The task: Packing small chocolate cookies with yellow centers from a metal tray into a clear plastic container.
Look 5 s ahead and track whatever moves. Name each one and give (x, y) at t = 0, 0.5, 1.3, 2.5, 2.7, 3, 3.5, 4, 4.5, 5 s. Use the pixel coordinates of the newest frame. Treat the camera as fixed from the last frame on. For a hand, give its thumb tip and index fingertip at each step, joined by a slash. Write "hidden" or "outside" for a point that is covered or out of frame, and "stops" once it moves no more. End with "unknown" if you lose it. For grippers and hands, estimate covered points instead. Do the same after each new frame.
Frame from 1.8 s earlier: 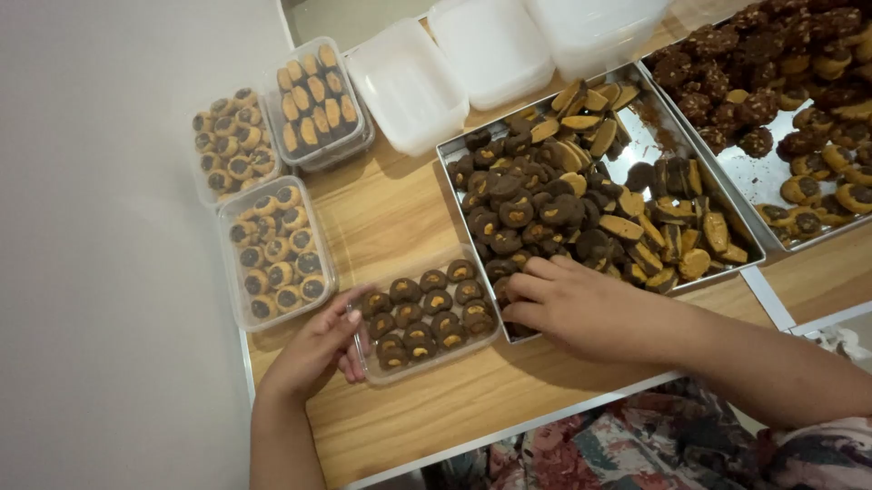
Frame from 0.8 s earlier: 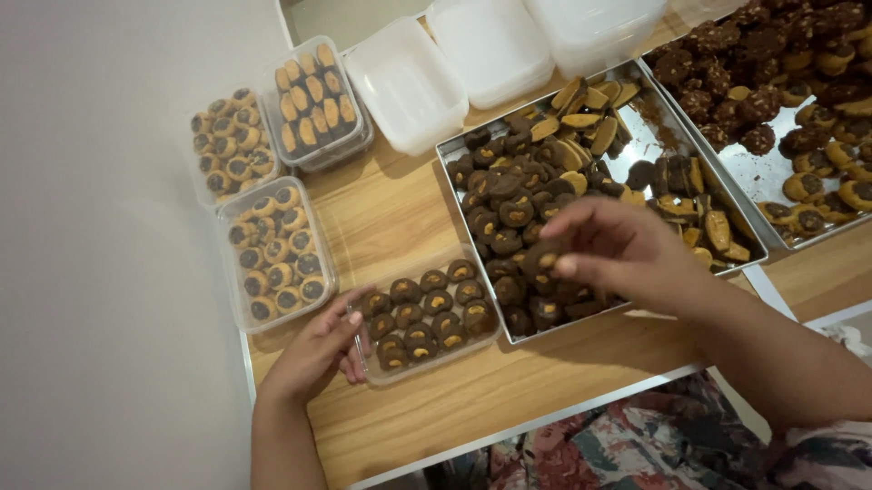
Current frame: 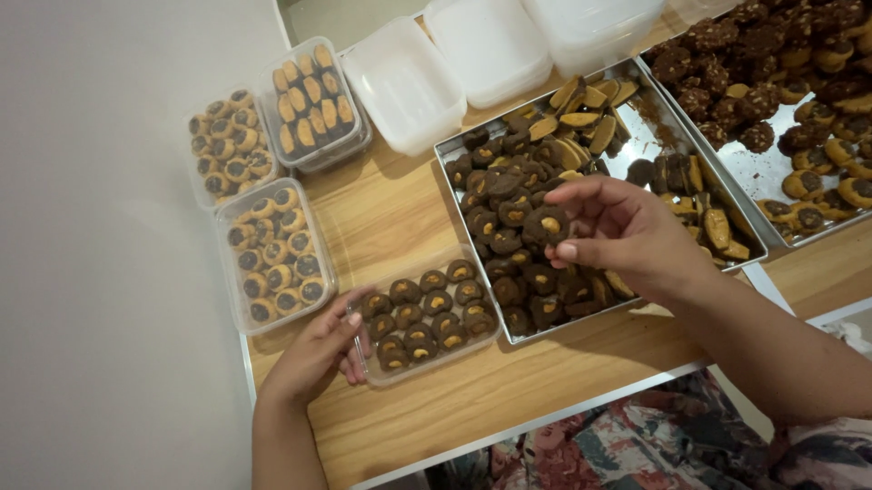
round chocolate cookie with yellow center: (546, 226) (546, 232) (548, 233) (536, 243) (524, 254) (484, 295) (432, 282) stops
right hand: (561, 253)/(550, 206) (560, 258)/(549, 211) (562, 259)/(550, 214) (552, 266)/(540, 223) (539, 279)/(529, 227) (496, 308)/(475, 287) (445, 295)/(424, 270) (445, 288)/(427, 267) (449, 282)/(437, 265) (411, 298)/(408, 275)

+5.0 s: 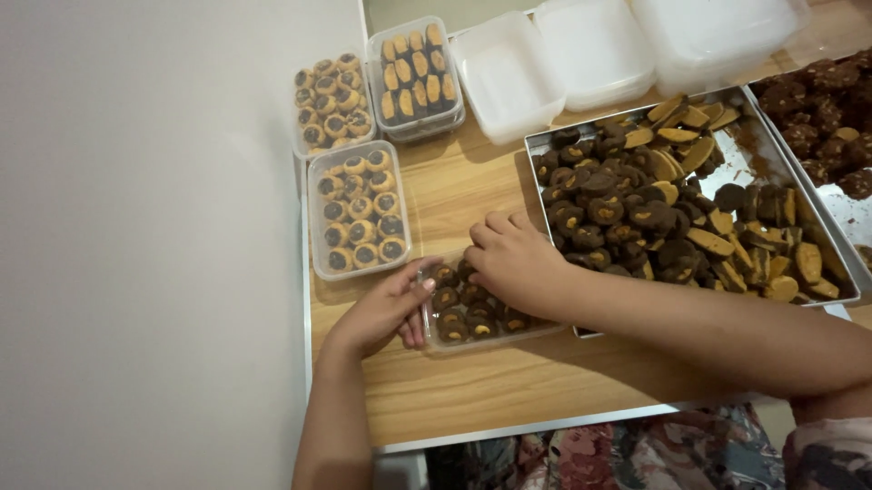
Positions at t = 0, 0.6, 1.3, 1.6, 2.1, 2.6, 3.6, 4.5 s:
right hand: (476, 280)/(479, 257) (495, 254)/(496, 239) (499, 275)/(497, 256) (502, 271)/(503, 252) (556, 231)/(559, 216) (622, 286)/(619, 267) (653, 229)/(641, 192) (653, 232)/(650, 219)

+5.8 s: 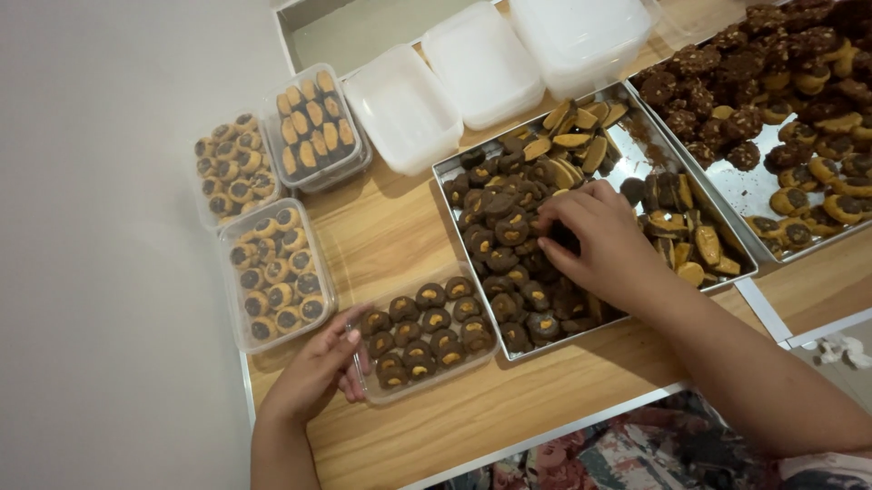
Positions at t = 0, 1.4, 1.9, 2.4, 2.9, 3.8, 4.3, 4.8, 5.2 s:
round chocolate cookie with yellow center: (561, 237) (561, 265) (505, 284) (456, 285) stops
right hand: (541, 245)/(539, 228) (580, 287)/(585, 206) (514, 310)/(498, 265) (466, 299)/(448, 277) (466, 296)/(451, 277) (457, 276)/(462, 272) (463, 294)/(464, 284) (483, 252)/(477, 244) (508, 216)/(499, 192)

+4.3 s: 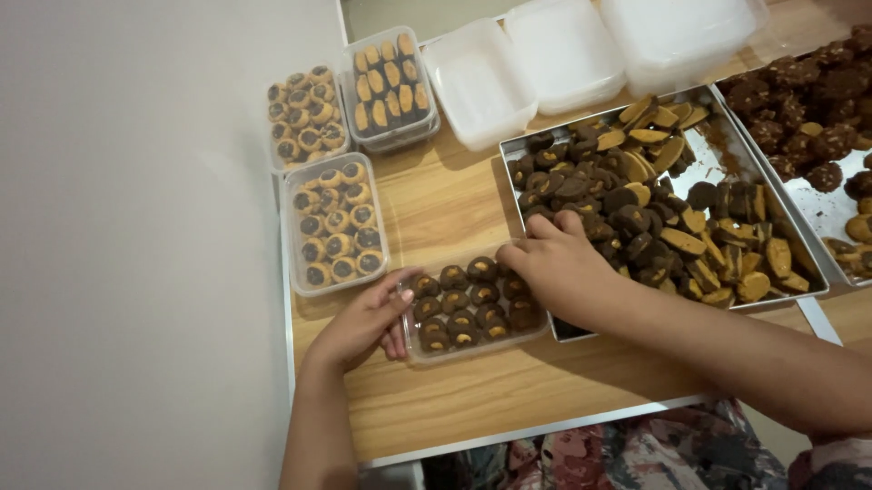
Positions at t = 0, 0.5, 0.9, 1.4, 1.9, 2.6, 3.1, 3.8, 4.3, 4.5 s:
round chocolate cookie with yellow center: hidden hidden hidden (565, 186) (587, 188) (618, 222) (614, 238) (611, 214) (606, 215) (604, 217)
right hand: (515, 273)/(518, 263) (545, 232)/(541, 224) (577, 200)/(570, 176) (577, 198)/(567, 184) (606, 188)/(581, 178) (639, 213)/(613, 201) (629, 223)/(610, 217) (632, 217)/(609, 187) (627, 220)/(606, 191) (624, 224)/(606, 196)

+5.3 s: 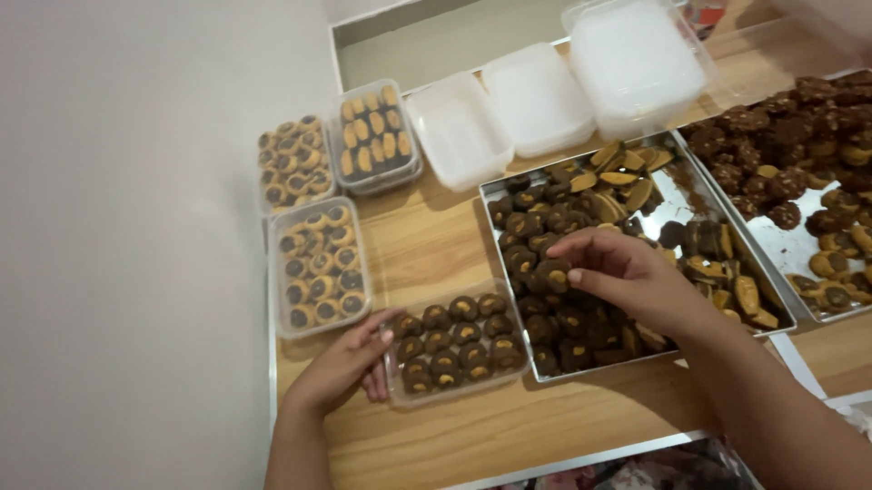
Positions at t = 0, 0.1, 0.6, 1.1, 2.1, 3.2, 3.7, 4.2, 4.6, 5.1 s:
round chocolate cookie with yellow center: (552, 274) (540, 278) (435, 324) (412, 343) stops
right hand: (572, 276)/(554, 256) (555, 282)/(535, 257) (444, 321)/(426, 311) (418, 336)/(408, 329) (410, 357)/(408, 338) (575, 245)/(565, 229) (579, 258)/(568, 243) (574, 251)/(559, 236) (578, 263)/(567, 246) (594, 249)/(576, 227)

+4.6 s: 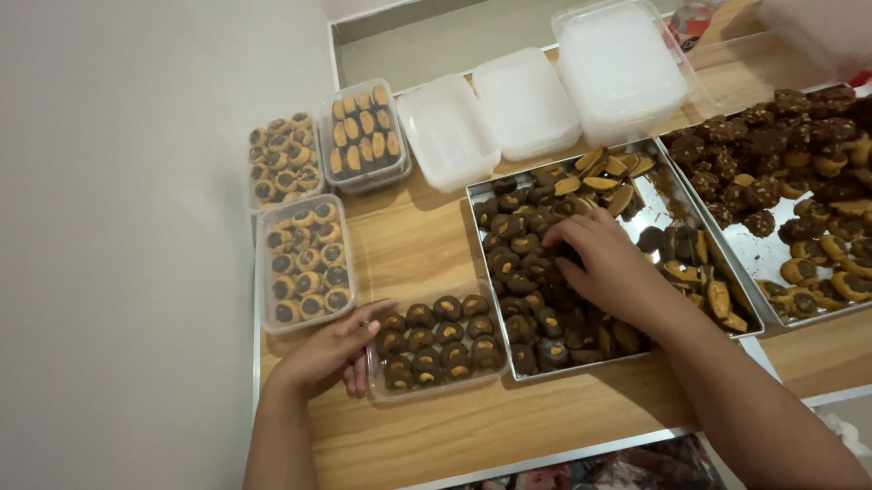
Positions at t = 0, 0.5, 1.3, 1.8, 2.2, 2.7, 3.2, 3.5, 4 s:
round chocolate cookie with yellow center: (561, 250) (549, 255) (541, 309) (564, 287) (564, 296) (560, 297) (557, 299) (542, 296) (488, 317)
right hand: (560, 267)/(550, 249) (574, 253)/(557, 231) (560, 313)/(521, 291) (577, 273)/(529, 261) (574, 279)/(557, 275) (572, 278)/(555, 280) (571, 280)/(551, 281) (558, 276)/(530, 275) (490, 333)/(473, 300)

